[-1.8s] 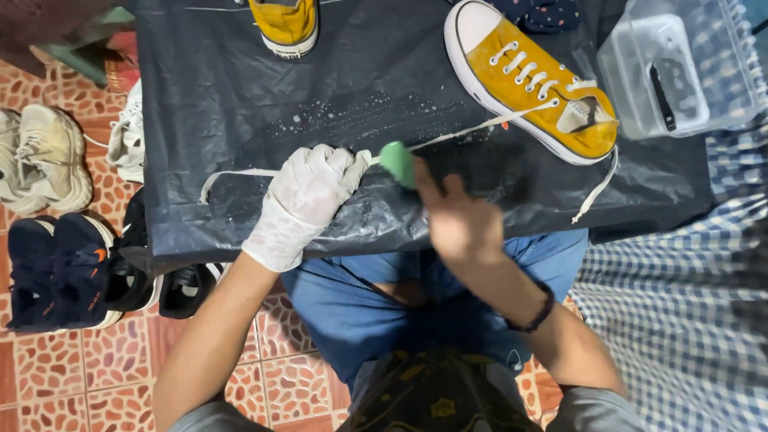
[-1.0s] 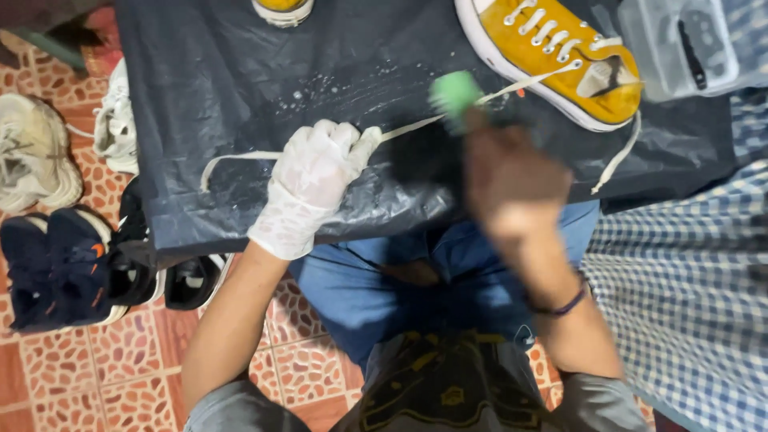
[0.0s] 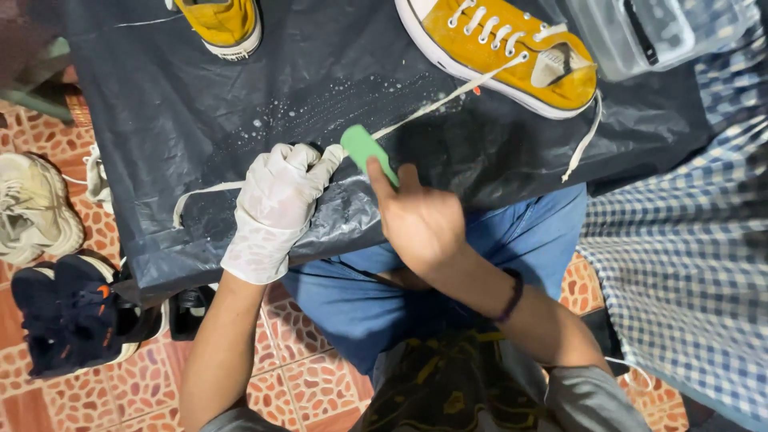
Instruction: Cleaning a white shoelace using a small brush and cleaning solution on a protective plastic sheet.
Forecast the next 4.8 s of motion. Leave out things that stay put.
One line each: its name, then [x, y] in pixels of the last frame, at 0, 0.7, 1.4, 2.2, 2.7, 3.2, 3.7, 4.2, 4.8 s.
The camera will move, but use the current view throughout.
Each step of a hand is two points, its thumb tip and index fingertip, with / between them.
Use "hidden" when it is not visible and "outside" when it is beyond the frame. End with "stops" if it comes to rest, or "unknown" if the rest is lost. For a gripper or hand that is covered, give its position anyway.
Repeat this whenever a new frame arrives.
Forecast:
small green scrub brush: [370, 157] [444, 101] [412, 106] [447, 112] [447, 111] [459, 108] [458, 109] [454, 108] [446, 104]
white shoelace: [394, 127] [386, 130] [379, 136] stops
left hand: [334, 162]/[329, 157] [327, 163]/[337, 146] [324, 168]/[338, 146] stops
right hand: [396, 188]/[378, 160] [453, 151]/[441, 124] [432, 163]/[420, 127] [455, 166]/[443, 133] [452, 161]/[443, 123] [463, 161]/[453, 117] [460, 169]/[455, 114] [455, 179]/[450, 118] [455, 174]/[445, 121]

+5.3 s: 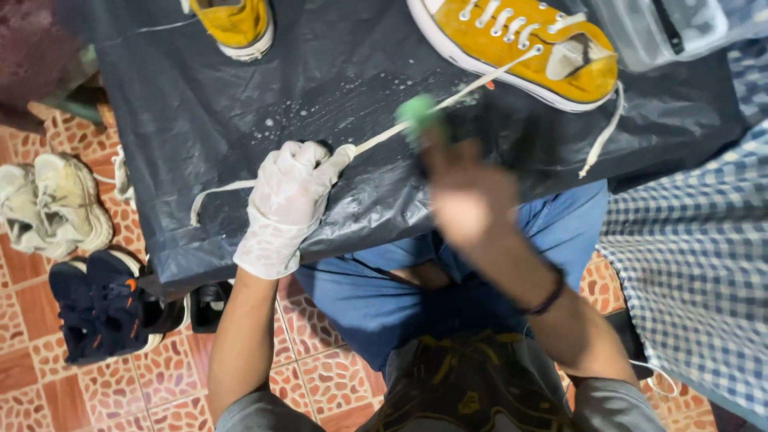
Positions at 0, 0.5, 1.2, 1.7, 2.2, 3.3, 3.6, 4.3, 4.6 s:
small green scrub brush: [421, 121] [409, 124] [397, 126] [489, 91] [460, 84] [562, 88] [565, 84] [458, 105] [494, 77]
white shoelace: [384, 137] [377, 137] [368, 140] [383, 139] [373, 135] [371, 133] [339, 163] [435, 94] [442, 91]
left hand: [333, 168]/[348, 146] [331, 166]/[346, 146] [340, 161]/[335, 157] [343, 172]/[340, 168] [305, 179]/[323, 182] [319, 175]/[285, 139] [471, 115]/[452, 60] [440, 87]/[441, 113] [440, 96]/[442, 114]
right hand: [445, 174]/[432, 136] [435, 176]/[420, 141] [422, 170]/[405, 142] [507, 133]/[504, 103] [480, 128]/[472, 91] [568, 130]/[578, 83] [573, 127]/[588, 80] [484, 143]/[473, 109] [501, 119]/[496, 81]

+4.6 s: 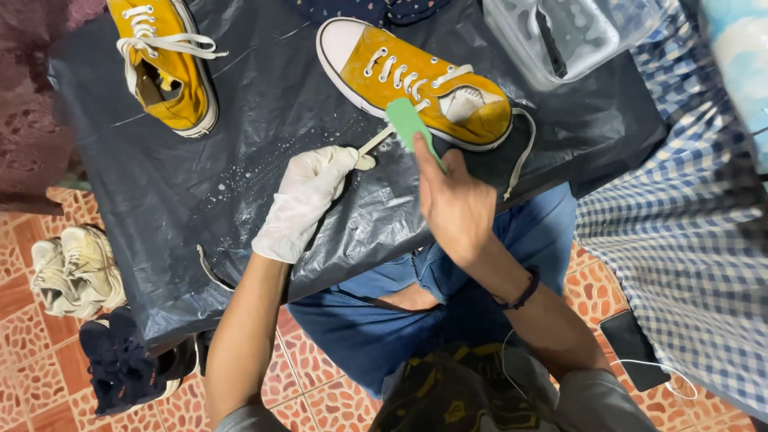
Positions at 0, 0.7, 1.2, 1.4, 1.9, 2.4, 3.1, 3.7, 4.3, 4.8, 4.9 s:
small green scrub brush: [412, 130] [393, 146] [408, 142] [407, 133] [377, 166] [428, 124] [390, 159] [414, 136] [412, 135] [403, 139] [381, 166]
white shoelace: [362, 150] [373, 156] [378, 145] [379, 143] [380, 143] [378, 150] [391, 137] [371, 157] [368, 149] [363, 152] [383, 143]
left hand: [360, 155]/[363, 171] [359, 159]/[371, 167] [354, 161]/[372, 158] [351, 162]/[370, 163] [349, 167]/[364, 170] [350, 167]/[369, 162] [341, 165]/[364, 156] [337, 171]/[360, 161] [330, 160]/[356, 155] [337, 162]/[364, 150] [341, 167]/[366, 158]
right hand: [427, 165]/[413, 134] [421, 177]/[409, 150] [424, 180]/[411, 155] [424, 179]/[411, 151] [412, 194]/[391, 173] [442, 162]/[429, 137] [419, 183]/[404, 165] [436, 174]/[419, 152] [427, 173]/[411, 147] [428, 178]/[410, 153] [419, 190]/[397, 167]

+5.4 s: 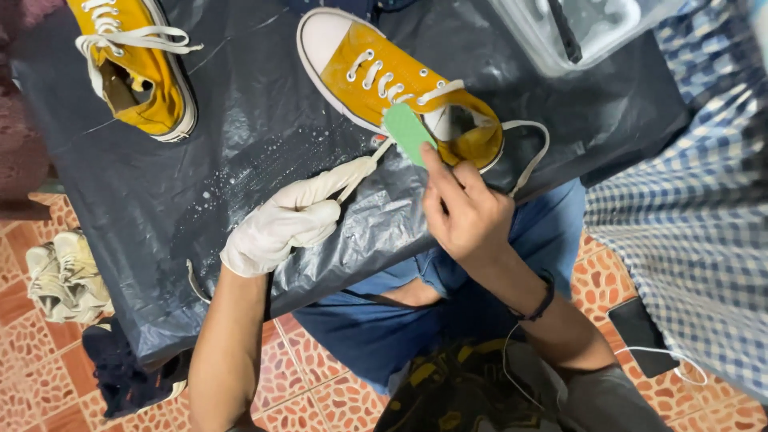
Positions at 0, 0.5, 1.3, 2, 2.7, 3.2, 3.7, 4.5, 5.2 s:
small green scrub brush: [410, 136] [367, 186] [397, 141] [407, 142] [389, 159] [360, 204] [401, 139] [414, 151] [388, 175]
white shoelace: [359, 178] [342, 197] [354, 189] [358, 191] [352, 193] [376, 174] [358, 189] [344, 184] [336, 206]
left hand: [335, 210]/[367, 176] [321, 220]/[365, 176] [326, 229]/[368, 182] [332, 222]/[371, 170] [328, 217]/[366, 177] [324, 219]/[354, 184] [332, 220]/[369, 172] [321, 204]/[334, 177] [324, 215]/[324, 196]
right hand: [431, 182]/[413, 156] [417, 204]/[396, 186] [422, 188]/[406, 157] [427, 178]/[422, 169] [414, 206]/[411, 181] [382, 238]/[403, 233] [424, 186]/[412, 154] [441, 191]/[424, 158] [418, 215]/[398, 192]

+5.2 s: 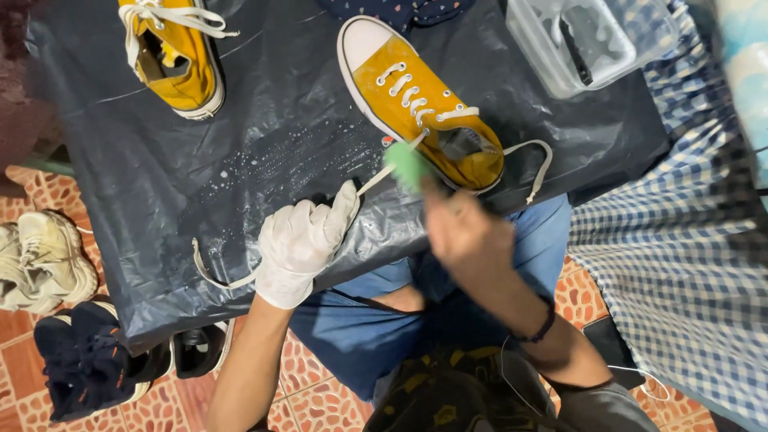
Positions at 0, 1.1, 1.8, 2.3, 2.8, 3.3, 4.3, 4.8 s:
small green scrub brush: [410, 169] [397, 187] [665, 123] [701, 99] [640, 20] [594, 5] [595, 5] hidden
white shoelace: [360, 192] [361, 200] [336, 166] [302, 185] [260, 194] [246, 185] [199, 236] [215, 226]
yellow canvas sneaker: [418, 106] [424, 112] [429, 115] [425, 113] [409, 136] [378, 119] stops
navy patterned cloth: [396, 12] [396, 12] [396, 12] [396, 12] [396, 12] [396, 12] outside [280, 31]
left hand: [346, 200]/[352, 181] [344, 209]/[355, 186] [314, 175]/[311, 160] [261, 200]/[261, 186] [110, 251]/[103, 243] [96, 272]/[91, 264] outside [14, 293]/[33, 289]
right hand: [434, 208]/[418, 185] [423, 222]/[409, 203] [677, 179]/[693, 140] [714, 149]/[742, 102] [661, 56]/[668, 25] [623, 19]/[630, 10] outside unknown

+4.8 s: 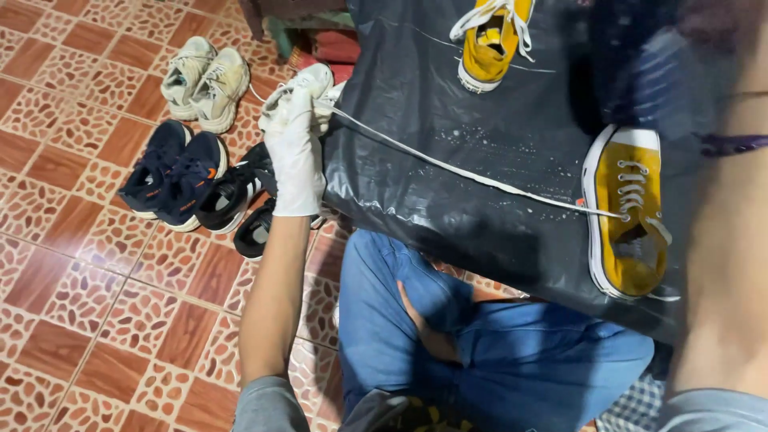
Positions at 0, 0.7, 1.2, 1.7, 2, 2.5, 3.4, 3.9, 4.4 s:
white shoelace: [462, 173] [457, 167] [504, 175] [499, 170] [504, 173] [494, 167] [421, 140] [463, 152] [478, 153]
navy patterned cloth: [609, 99] [491, 90] [464, 94] [487, 107] [487, 109] [488, 120] [495, 120] [507, 137] [531, 157]
left hand: [304, 89]/[311, 98] [337, 90]/[352, 87] [345, 99]/[339, 75] [333, 92]/[345, 81] [339, 93]/[352, 84] [329, 83]/[342, 77] [310, 84]/[320, 89] [308, 83]/[314, 96] [297, 87]/[303, 100]

